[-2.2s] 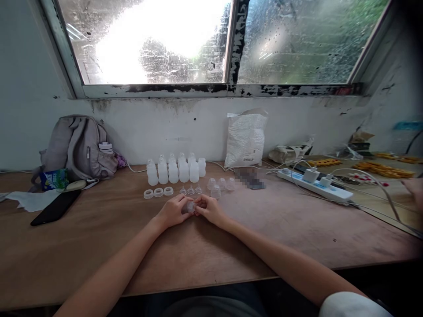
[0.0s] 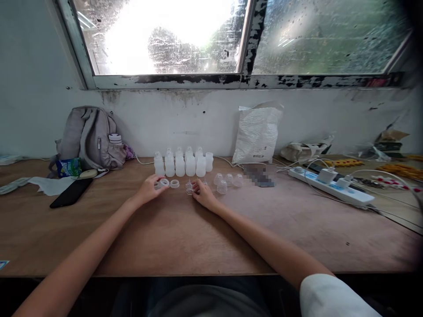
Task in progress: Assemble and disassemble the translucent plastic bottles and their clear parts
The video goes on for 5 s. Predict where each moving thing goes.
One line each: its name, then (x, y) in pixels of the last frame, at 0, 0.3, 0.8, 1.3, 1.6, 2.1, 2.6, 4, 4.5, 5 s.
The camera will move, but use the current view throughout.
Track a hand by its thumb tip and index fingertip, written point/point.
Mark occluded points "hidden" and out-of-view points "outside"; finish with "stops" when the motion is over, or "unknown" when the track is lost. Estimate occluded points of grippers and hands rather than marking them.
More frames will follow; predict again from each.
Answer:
translucent screw ring: (159, 184) (152, 196) stops
translucent plastic bottle: (170, 166) (170, 166) (170, 166) (170, 167) (171, 167) (202, 191) (196, 188) (192, 193) stops
clear dome cap: (169, 154) (169, 154) (169, 154) (169, 153) (170, 153) (195, 164) (188, 166) (179, 179) (178, 164) (199, 179)
translucent screw ring: (169, 158) (169, 158) (169, 158) (178, 163) (184, 167) (197, 173) hidden (191, 182) stops
left hand: (167, 187)/(166, 180) (155, 199)/(154, 190) (156, 187)/(148, 176) (172, 157)/(171, 152) (176, 157)/(172, 150) (204, 160)/(203, 161) (200, 167)/(195, 165) (180, 177)/(179, 174) (178, 167)/(176, 157) (196, 184)/(188, 169)
right hand: (194, 194)/(191, 186) (196, 194)/(192, 187) (194, 194)/(192, 187) (197, 191)/(194, 186) (201, 181)/(197, 177) (197, 189)/(190, 189) (189, 193)/(191, 191) (198, 198)/(194, 184) (207, 174)/(205, 162) (203, 186)/(199, 175)

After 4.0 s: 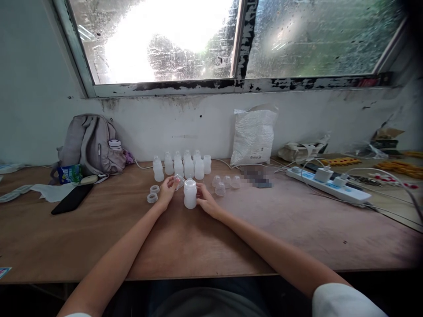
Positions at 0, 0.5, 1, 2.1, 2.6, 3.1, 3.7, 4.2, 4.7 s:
translucent plastic bottle: (190, 195) (190, 197) (190, 197) (192, 192) (194, 197) (202, 203) (204, 217) (200, 198) (195, 192)
clear dome cap: (178, 181) (175, 167) (197, 181) hidden (229, 189) stops
translucent screw ring: (190, 184) (190, 185) (190, 185) (196, 187) (202, 192) (207, 194) (213, 196) (211, 191) (209, 190)
clear bottle nipple: (190, 180) (190, 181) hidden (197, 183) (207, 189) (211, 190) (216, 192) (215, 188) (214, 188)
left hand: (179, 180)/(177, 177) (175, 170)/(173, 160) (193, 187)/(185, 171) (198, 201)/(193, 190) (195, 203)/(195, 190) (206, 213)/(205, 203) (210, 225)/(216, 221) (201, 191)/(204, 192) (197, 189)/(193, 189)
right hand: (196, 200)/(192, 186) (203, 176)/(201, 164) (199, 188)/(196, 177) (217, 184)/(218, 181) (196, 189)/(202, 190) (202, 189)/(211, 196) (204, 193)/(212, 198) (213, 188)/(210, 190) (212, 187)/(209, 189)

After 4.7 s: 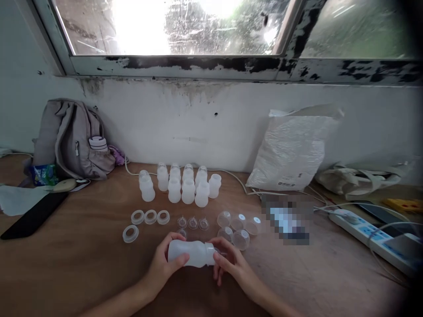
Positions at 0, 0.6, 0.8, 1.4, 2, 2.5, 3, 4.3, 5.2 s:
translucent plastic bottle: (186, 254) (189, 263) (190, 265) (185, 264) (185, 267) (184, 268) (187, 269) (172, 251) (171, 263)
translucent screw ring: (209, 254) (212, 265) (213, 264) (209, 261) (207, 262) (206, 262) (207, 265) (190, 272) (181, 272)
clear bottle nipple: (217, 254) (220, 264) (222, 264) (218, 263) (216, 262) (218, 264) (216, 268) (201, 275) (181, 269)
left hand: (190, 256)/(184, 245) (190, 268)/(185, 253) (192, 272)/(187, 254) (187, 267)/(182, 253) (181, 259)/(181, 251) (174, 247)/(179, 247) (176, 247)/(182, 250) (158, 237)/(165, 234) (170, 262)/(168, 242)
right hand: (215, 255)/(210, 248) (217, 268)/(213, 255) (218, 268)/(215, 252) (210, 275)/(209, 257) (211, 276)/(209, 258) (217, 279)/(219, 266) (216, 269)/(211, 259) (204, 294)/(196, 283) (192, 250)/(199, 233)

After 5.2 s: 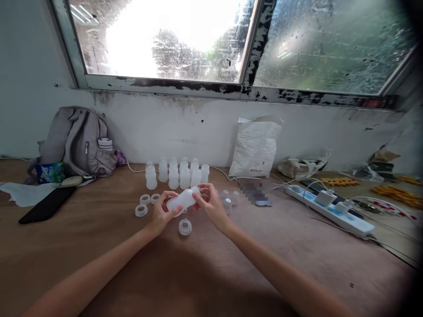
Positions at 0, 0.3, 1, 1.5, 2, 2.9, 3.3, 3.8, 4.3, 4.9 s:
translucent plastic bottle: (182, 201) (164, 193) (159, 186) (161, 179) stops
translucent screw ring: (185, 228) (185, 228) (185, 228) (185, 228) (185, 226) (193, 220) (192, 222) (193, 223) (189, 213) (188, 215)
clear bottle nipple: (185, 223) (185, 223) (185, 223) (185, 223) (185, 222) (194, 217) (194, 219) (194, 221) (193, 212) (191, 215)
left hand: (181, 204)/(177, 196) (165, 200)/(157, 192) (156, 195)/(150, 186) (170, 211)/(172, 211) (183, 236)/(184, 218) (196, 228)/(197, 217) (200, 231)/(196, 219) (196, 219)/(196, 217) (197, 218)/(192, 208) (195, 221)/(196, 211)
right hand: (195, 192)/(198, 187) (177, 179)/(178, 183) (156, 173)/(161, 175) (161, 171)/(161, 171) (162, 171)/(162, 170) (197, 208)/(197, 215) (195, 211)/(195, 209) (196, 210)/(194, 208) (198, 209)/(195, 210) (195, 219)/(194, 212)

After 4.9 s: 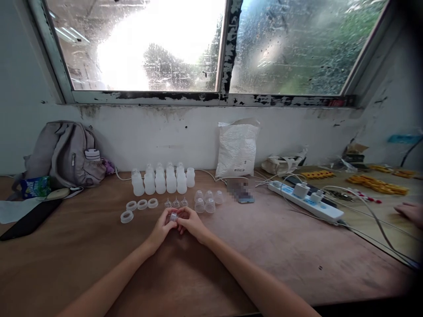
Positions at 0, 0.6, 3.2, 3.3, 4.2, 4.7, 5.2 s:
translucent screw ring: (172, 217) (173, 223) (150, 219) (150, 219) (142, 212) stops
clear bottle nipple: (175, 217) (175, 220) (178, 205) (177, 205) (176, 210) stops
right hand: (177, 220)/(177, 213) (177, 224)/(176, 217) (179, 204)/(178, 200) (179, 203)/(178, 200) (181, 210)/(178, 208) stops

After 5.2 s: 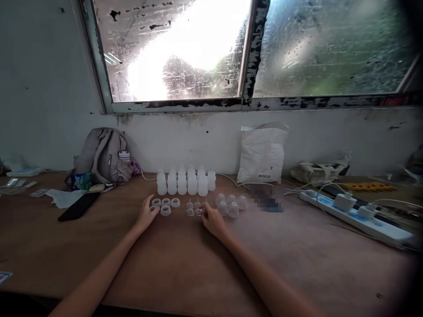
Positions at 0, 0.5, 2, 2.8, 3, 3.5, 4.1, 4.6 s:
translucent bottle with clear cap: (162, 183) (162, 183) (207, 220) (205, 221) (204, 223) (203, 227) (205, 225) (205, 234)
left hand: (157, 208)/(155, 197) (160, 194)/(156, 183) (208, 234)/(205, 223) (208, 236)/(207, 223) (209, 237)/(208, 224) (210, 239)/(210, 223) (209, 237)/(207, 226) (205, 247)/(210, 244)
right hand: (204, 215)/(199, 211) (203, 215)/(198, 210) (220, 193)/(211, 200) (207, 200)/(208, 205) (207, 200)/(208, 207) (207, 201)/(208, 208) (210, 202)/(209, 200) (211, 206)/(211, 206)

